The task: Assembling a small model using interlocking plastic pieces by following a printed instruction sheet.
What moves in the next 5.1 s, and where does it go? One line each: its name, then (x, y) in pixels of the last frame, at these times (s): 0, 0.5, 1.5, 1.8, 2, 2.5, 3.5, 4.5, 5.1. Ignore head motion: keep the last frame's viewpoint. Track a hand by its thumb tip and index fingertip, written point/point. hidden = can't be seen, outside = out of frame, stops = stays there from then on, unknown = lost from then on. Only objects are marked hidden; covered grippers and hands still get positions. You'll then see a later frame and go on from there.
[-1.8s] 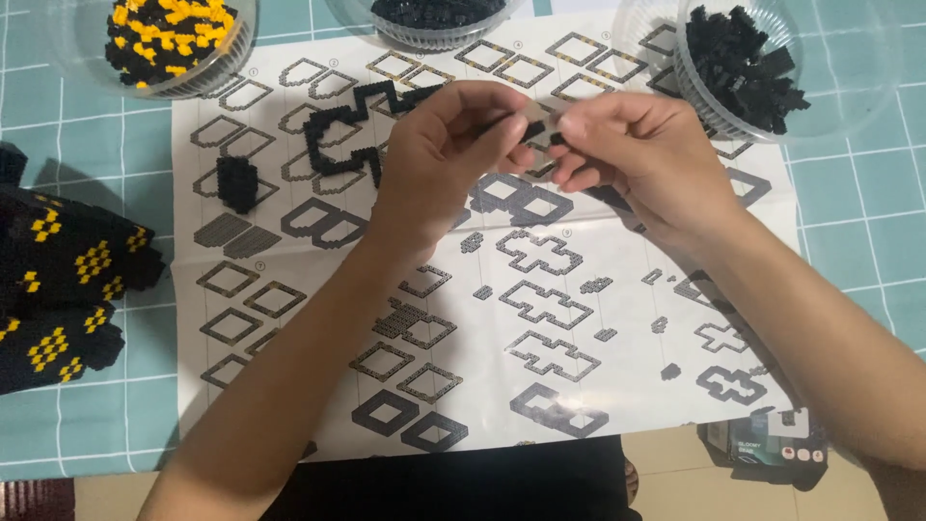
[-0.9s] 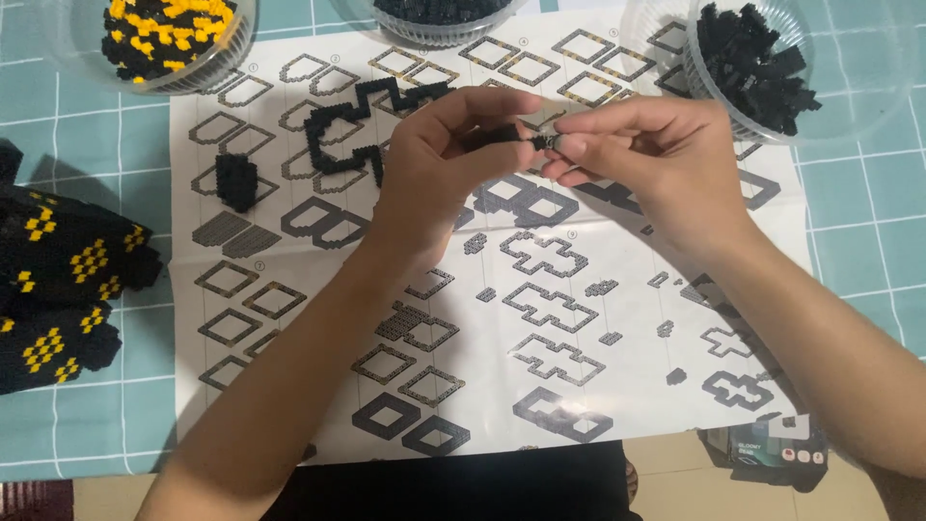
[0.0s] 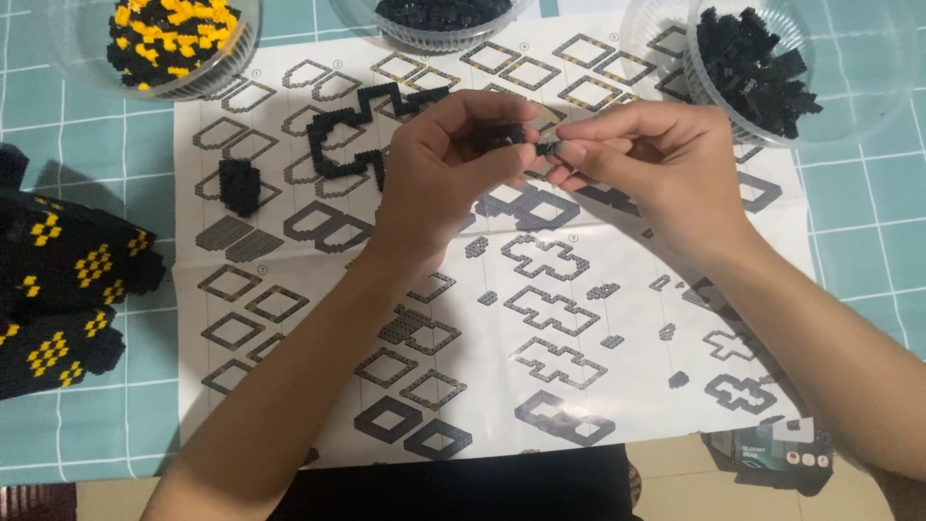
small white plastic hammer: hidden hidden hidden hidden (503, 130) (486, 126) (544, 129) (547, 133) (548, 113)
left hand: (528, 153)/(531, 115) (530, 155)/(532, 120) (530, 154)/(534, 126) (520, 151)/(527, 117) (509, 137)/(508, 119) (456, 155)/(465, 124) (495, 158)/(521, 139) (497, 173)/(524, 143) (504, 142)/(525, 107)
right hand: (566, 152)/(563, 141) (563, 154)/(561, 141) (562, 158)/(559, 150) (553, 154)/(551, 145) (561, 152)/(559, 150) (566, 155)/(565, 134) (566, 147)/(566, 120) stops

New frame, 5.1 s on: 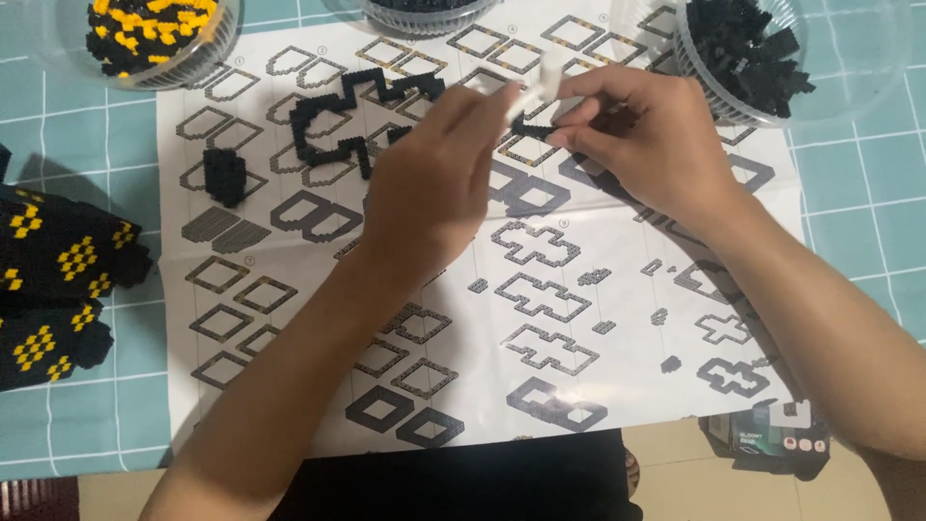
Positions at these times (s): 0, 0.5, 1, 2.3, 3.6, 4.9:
stepped black brick strip: (524, 129) (524, 128) (521, 129) (520, 123) (516, 115) outside
small white plastic hammer: (534, 93) (509, 109) (517, 111) (486, 75) (336, 124) (336, 124)
left hand: (491, 124)/(511, 87) (477, 149)/(486, 119) (472, 143)/(494, 120) (451, 114)/(464, 69) (509, 124)/(511, 93) outside
right hand: (553, 133)/(550, 99) (557, 131)/(550, 101) (554, 134)/(550, 98) (555, 135)/(551, 99) (548, 146)/(557, 84) outside

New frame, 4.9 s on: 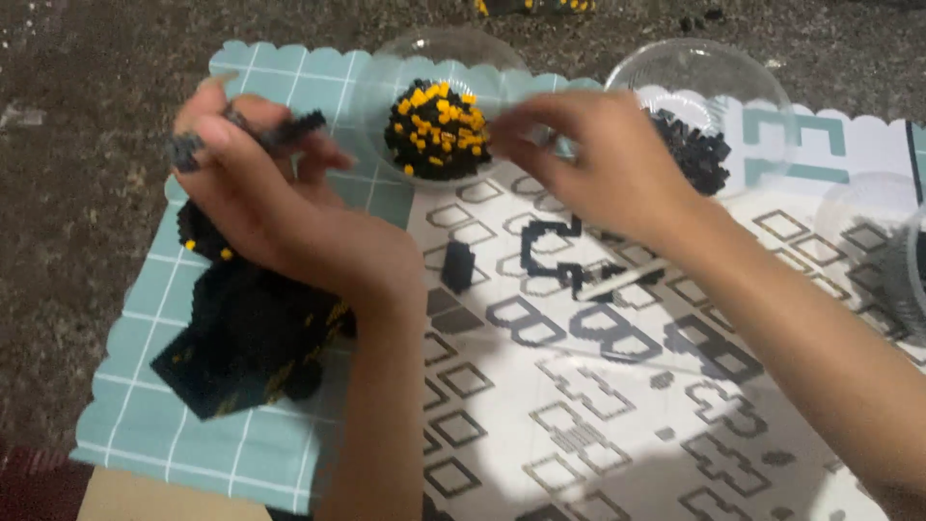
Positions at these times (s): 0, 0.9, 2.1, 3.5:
stepped black brick strip: (249, 139) (278, 127) (721, 254) (655, 232)
tiny black brick: hidden hidden (756, 273) (710, 287)
left hand: (211, 142)/(220, 94) (241, 119)/(258, 88) (746, 277)/(740, 239) (688, 234)/(670, 198)
right hand: (500, 146)/(486, 135) (458, 100)/(457, 110) (761, 285)/(753, 268) (727, 292)/(715, 282)

